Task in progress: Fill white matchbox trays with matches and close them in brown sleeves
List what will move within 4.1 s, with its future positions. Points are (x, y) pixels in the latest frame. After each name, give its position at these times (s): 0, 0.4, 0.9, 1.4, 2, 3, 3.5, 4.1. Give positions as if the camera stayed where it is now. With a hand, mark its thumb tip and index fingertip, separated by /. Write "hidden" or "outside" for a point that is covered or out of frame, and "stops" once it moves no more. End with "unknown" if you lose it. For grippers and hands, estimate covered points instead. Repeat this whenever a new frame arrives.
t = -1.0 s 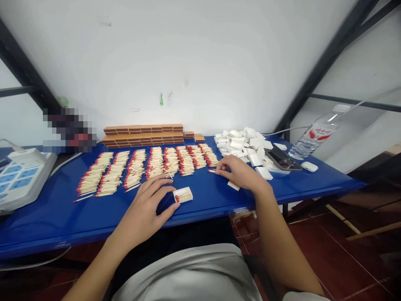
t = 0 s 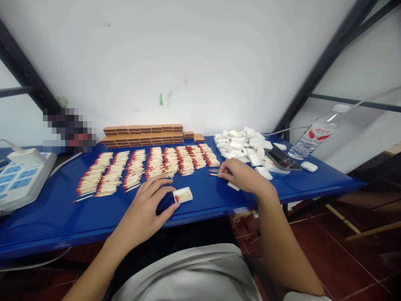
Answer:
red-tipped wooden match: (215, 175) (189, 189) hidden hidden hidden hidden hidden hidden
red-tipped wooden match: hidden hidden hidden hidden hidden hidden (203, 172) (182, 192)
right hand: (219, 173)/(222, 179) (194, 186)/(198, 189) (211, 173)/(213, 175) (219, 171)/(223, 175) (213, 171)/(214, 177) (206, 171)/(202, 169) (206, 170)/(207, 175) (186, 189)/(189, 195)

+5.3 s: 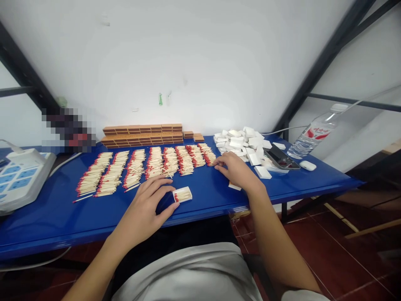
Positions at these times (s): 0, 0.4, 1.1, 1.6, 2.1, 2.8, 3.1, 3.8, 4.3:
right hand: (217, 166)/(213, 167) (217, 166)/(217, 170) (216, 167)/(216, 169) (217, 167)/(216, 169) (217, 168)/(218, 173) (221, 168)/(222, 173) (223, 170)/(222, 174) (218, 167)/(222, 173) (211, 170)/(214, 175)

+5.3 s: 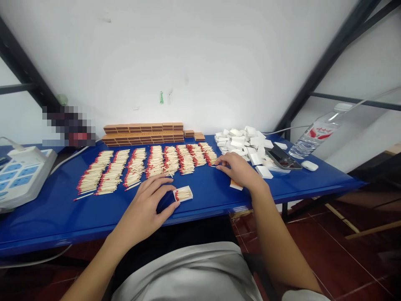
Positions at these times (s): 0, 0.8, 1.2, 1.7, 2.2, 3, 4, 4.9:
red-tipped wooden match: (213, 166) (214, 167) (215, 168) (197, 178) hidden hidden hidden hidden
red-tipped wooden match: hidden hidden hidden hidden hidden (213, 168) (183, 191) hidden
right hand: (219, 166)/(217, 168) (217, 166)/(217, 169) (217, 168)/(221, 171) (201, 176)/(205, 180) (207, 169)/(208, 172) (217, 166)/(217, 170) (184, 187)/(188, 192) (205, 169)/(200, 168)

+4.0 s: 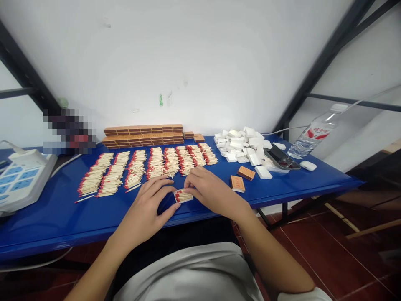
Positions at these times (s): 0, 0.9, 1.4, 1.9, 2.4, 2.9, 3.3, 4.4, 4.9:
red-tipped wooden match: hidden hidden (199, 173) (180, 195) hidden hidden hidden hidden hidden
right hand: (185, 188)/(188, 193) (205, 170)/(200, 168) (202, 171)/(203, 176) (183, 192)/(185, 199) (217, 164)/(212, 166) (216, 166)/(211, 167) (216, 166)/(211, 165) (219, 167)/(220, 171) (222, 168)/(223, 172)

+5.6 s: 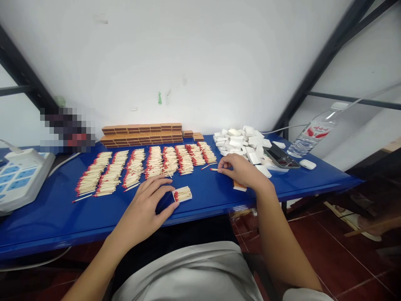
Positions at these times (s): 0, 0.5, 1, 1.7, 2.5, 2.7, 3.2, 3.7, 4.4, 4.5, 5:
red-tipped wooden match: (215, 170) (214, 171) (184, 189) hidden hidden hidden hidden hidden hidden hidden hidden
red-tipped wooden match: (206, 167) (206, 167) (206, 167) (206, 167) (206, 167) (206, 167) hidden hidden (200, 169) stops
red-tipped wooden match: hidden (215, 167) (215, 167) (214, 168) (214, 168) (214, 165) (186, 186) hidden hidden hidden hidden
right hand: (220, 169)/(221, 172) (219, 169)/(221, 173) (189, 186)/(192, 191) (218, 167)/(219, 170) (218, 165)/(220, 169) (219, 163)/(219, 167) (191, 183)/(194, 188) (200, 170)/(200, 174) (205, 167)/(202, 168) (205, 167)/(201, 167) (204, 169)/(205, 173)

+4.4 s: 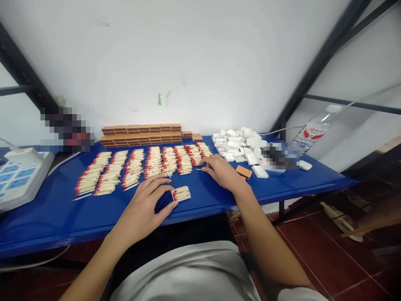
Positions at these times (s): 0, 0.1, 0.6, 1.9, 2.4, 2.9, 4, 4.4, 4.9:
red-tipped wooden match: hidden hidden hidden (198, 170) (200, 173) (185, 186) hidden hidden hidden
right hand: (204, 167)/(201, 168) (203, 168)/(200, 168) (202, 169)/(203, 173) (203, 169)/(200, 167) (201, 170)/(202, 174) (190, 182)/(193, 186) (216, 164)/(209, 164) (215, 165)/(208, 163) (215, 166)/(213, 168)

